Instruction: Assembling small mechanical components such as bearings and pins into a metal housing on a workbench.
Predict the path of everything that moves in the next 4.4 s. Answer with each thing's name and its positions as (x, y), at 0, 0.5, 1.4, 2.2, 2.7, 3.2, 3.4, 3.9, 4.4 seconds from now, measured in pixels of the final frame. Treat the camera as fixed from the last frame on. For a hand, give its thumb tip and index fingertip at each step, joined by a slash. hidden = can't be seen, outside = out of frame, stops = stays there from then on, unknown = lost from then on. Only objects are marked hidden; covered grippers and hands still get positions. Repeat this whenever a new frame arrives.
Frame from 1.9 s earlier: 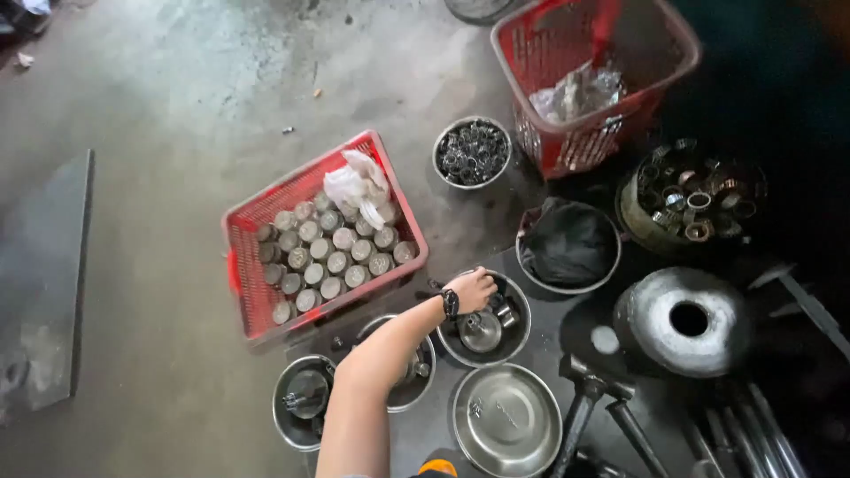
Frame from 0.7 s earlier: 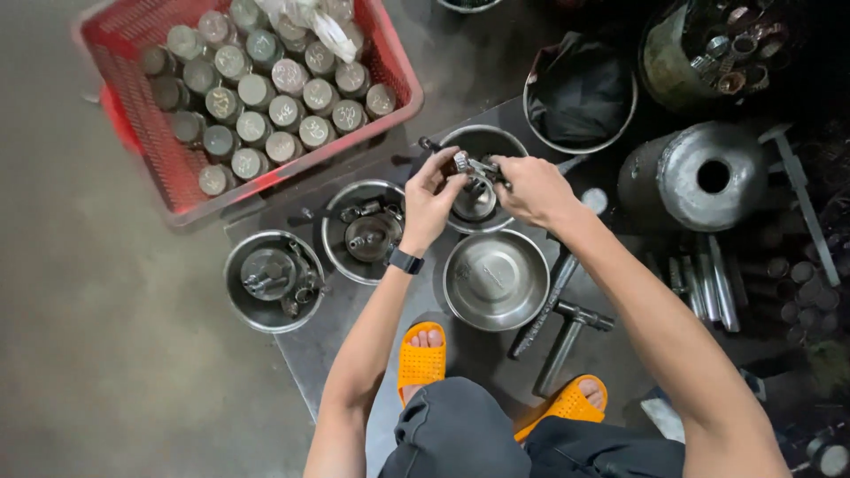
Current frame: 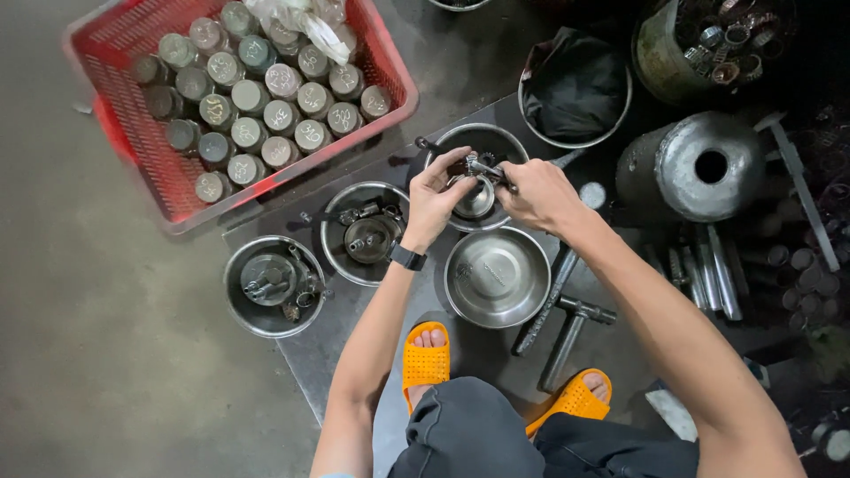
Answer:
small metal roller bearing cage: (471, 161) (466, 169) (479, 159) (484, 148) (484, 149) (489, 144) stops
dark metal pliers: (501, 175) (500, 179) (513, 172) (516, 165) (517, 167) (521, 165) stops
left hand: (476, 178)/(467, 147) (460, 166)/(474, 158) (479, 161)/(486, 149) (483, 152)/(488, 139) (488, 153)/(491, 141) (492, 149)/(495, 140) stops
right hand: (499, 189)/(505, 183) (499, 190)/(508, 189) (516, 186)/(518, 173) (513, 178)/(517, 168) (516, 179)/(519, 175) (529, 175)/(531, 166) (516, 178)/(520, 172) (525, 177)/(527, 173) (533, 174)/(536, 171)

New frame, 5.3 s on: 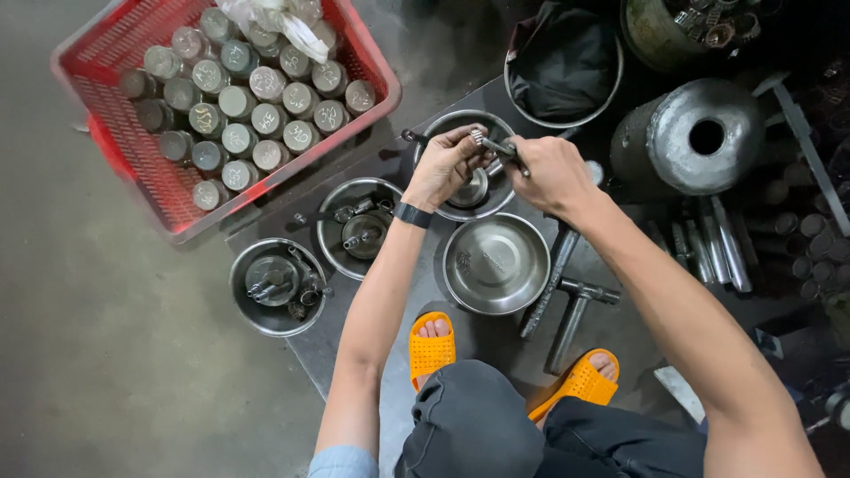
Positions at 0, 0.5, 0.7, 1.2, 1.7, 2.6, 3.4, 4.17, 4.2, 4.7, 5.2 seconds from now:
small metal roller bearing cage: (477, 137) (479, 132) (481, 135) (480, 134) (482, 130) (480, 136) (479, 138) (481, 134) (480, 133) (484, 126) (488, 111)
dark metal pliers: (510, 154) (512, 150) (511, 153) (511, 152) (513, 149) (512, 153) (511, 155) (511, 153) (512, 152) (522, 147) (651, 270)
left hand: (477, 139)/(483, 127) (480, 136)/(484, 127) (482, 142)/(485, 128) (483, 138)/(486, 126) (483, 135)/(486, 124) (479, 139)/(485, 128) (481, 142)/(485, 130) (481, 138)/(484, 129) (481, 139)/(484, 128) (486, 126)/(490, 118) (479, 143)/(472, 141)
right hand: (513, 161)/(516, 157) (522, 159)/(522, 155) (511, 164)/(515, 160) (512, 168)/(518, 160) (518, 157)/(520, 153) (511, 168)/(515, 158) (508, 167)/(503, 152) (516, 164)/(519, 157) (515, 164)/(518, 156) (535, 169)/(529, 128) (640, 269)/(652, 292)

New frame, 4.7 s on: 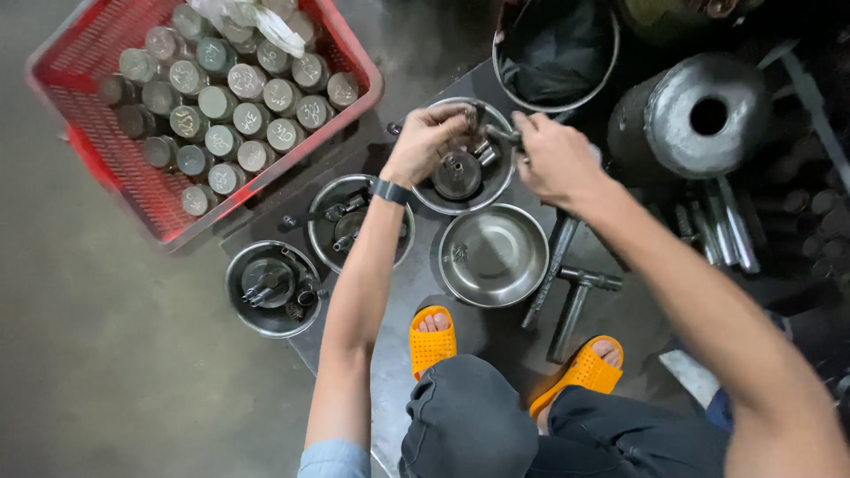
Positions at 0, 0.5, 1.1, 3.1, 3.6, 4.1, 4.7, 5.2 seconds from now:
small metal roller bearing cage: (470, 117) (473, 101) (476, 80) hidden hidden (608, 395) hidden hidden
dark metal pliers: (511, 137) (651, 259) (664, 245) hidden hidden hidden (675, 278) (675, 278)
dark olive rag: hidden hidden hidden hidden hidden hidden (635, 375) (621, 358)
left hand: (472, 117)/(476, 108) (469, 132)/(462, 130) (474, 90)/(473, 94) unknown
right hand: (526, 160)/(518, 117) (640, 257)/(653, 280) (653, 254)/(669, 244) unknown

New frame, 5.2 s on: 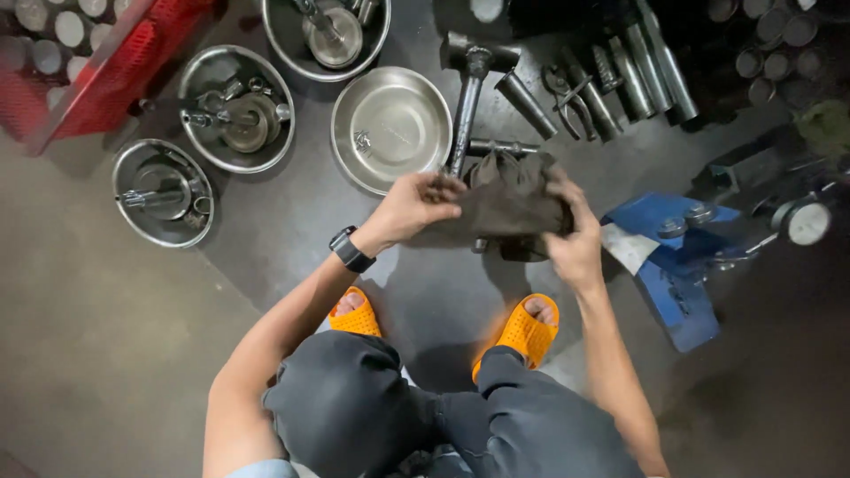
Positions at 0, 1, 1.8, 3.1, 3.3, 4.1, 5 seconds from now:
small metal roller bearing cage: hidden (456, 215) hidden (463, 189) hidden hidden (465, 199)
dark olive rag: (505, 202) (510, 195) (516, 233) (514, 202) (516, 199) (506, 203) (497, 211)
left hand: (463, 215)/(462, 185) (482, 232)/(463, 220) (536, 207)/(532, 195) (453, 192)/(459, 188) (466, 207)/(469, 204) (451, 202)/(462, 204) (455, 202)/(462, 181)
right hand: (544, 219)/(550, 183) (529, 231)/(525, 228) (528, 238)/(530, 235) (477, 207)/(481, 202) (481, 205)/(482, 204) (465, 198)/(468, 220) (519, 187)/(504, 189)

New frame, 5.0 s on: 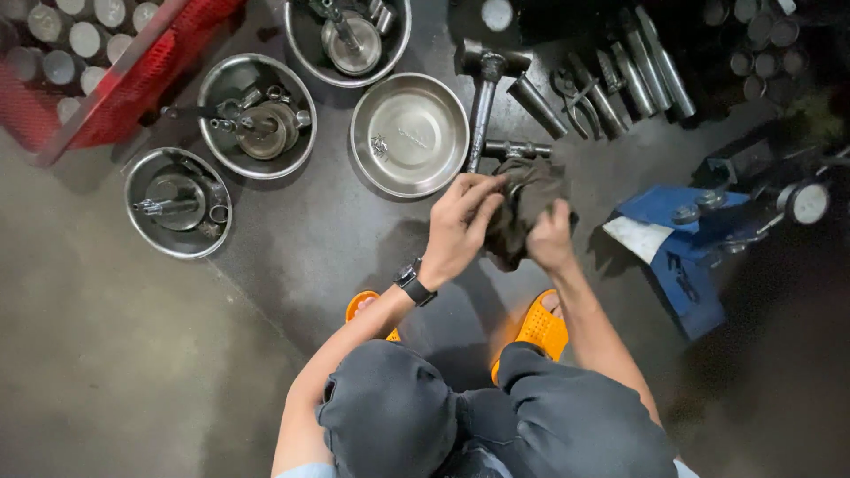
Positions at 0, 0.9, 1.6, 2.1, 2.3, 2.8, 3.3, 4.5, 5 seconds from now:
small metal roller bearing cage: (506, 191) (504, 208) (518, 214) (497, 219) (517, 215) (524, 219) (518, 204) (511, 205) (480, 200)
left hand: (496, 195)/(504, 174) (498, 211)/(500, 209) (505, 214)/(510, 219) (492, 216)/(488, 220) (505, 216)/(506, 221) (515, 222)/(514, 223) (510, 214)/(508, 211) (501, 207)/(507, 209) (471, 192)/(486, 202)
right hand: (547, 182)/(532, 185) (510, 198)/(513, 226) (519, 197)/(524, 219) (505, 213)/(519, 233) (506, 215)/(506, 224) (511, 218)/(520, 208) (515, 204)/(525, 197) (511, 215)/(500, 213) (526, 221)/(522, 220)

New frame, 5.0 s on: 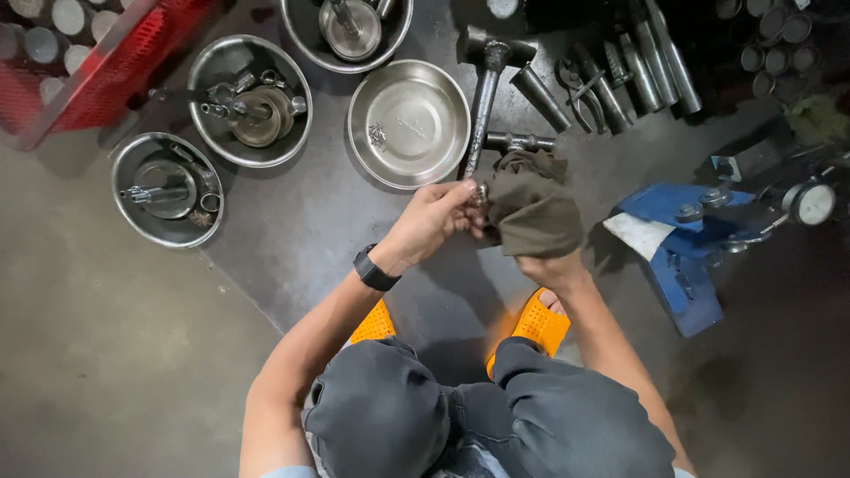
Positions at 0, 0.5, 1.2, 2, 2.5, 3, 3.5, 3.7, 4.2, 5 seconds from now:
small metal roller bearing cage: (482, 194) (518, 182) (508, 176) (500, 185) (475, 173) (492, 192) (506, 187) (504, 190) (497, 198) hidden
dark olive rag: (533, 208) (538, 200) (535, 199) (528, 194) (539, 200) (516, 198) (523, 202) (517, 199) (521, 198) (513, 197)
left hand: (474, 186)/(489, 196) (496, 195)/(506, 158) (486, 183)/(503, 177) (497, 190)/(500, 176) (468, 179)/(479, 157) (489, 199)/(500, 175) (496, 199)/(501, 171) (488, 197)/(494, 172) (497, 206)/(497, 210) (487, 216)/(483, 215)
right hand: (529, 216)/(525, 216) (528, 202)/(528, 210) (530, 208)/(531, 194) (500, 199)/(511, 206) (560, 217)/(562, 202) (506, 175)/(505, 174) (508, 186)/(507, 169) (502, 187)/(505, 184) (524, 179)/(507, 198) (495, 206)/(498, 211)

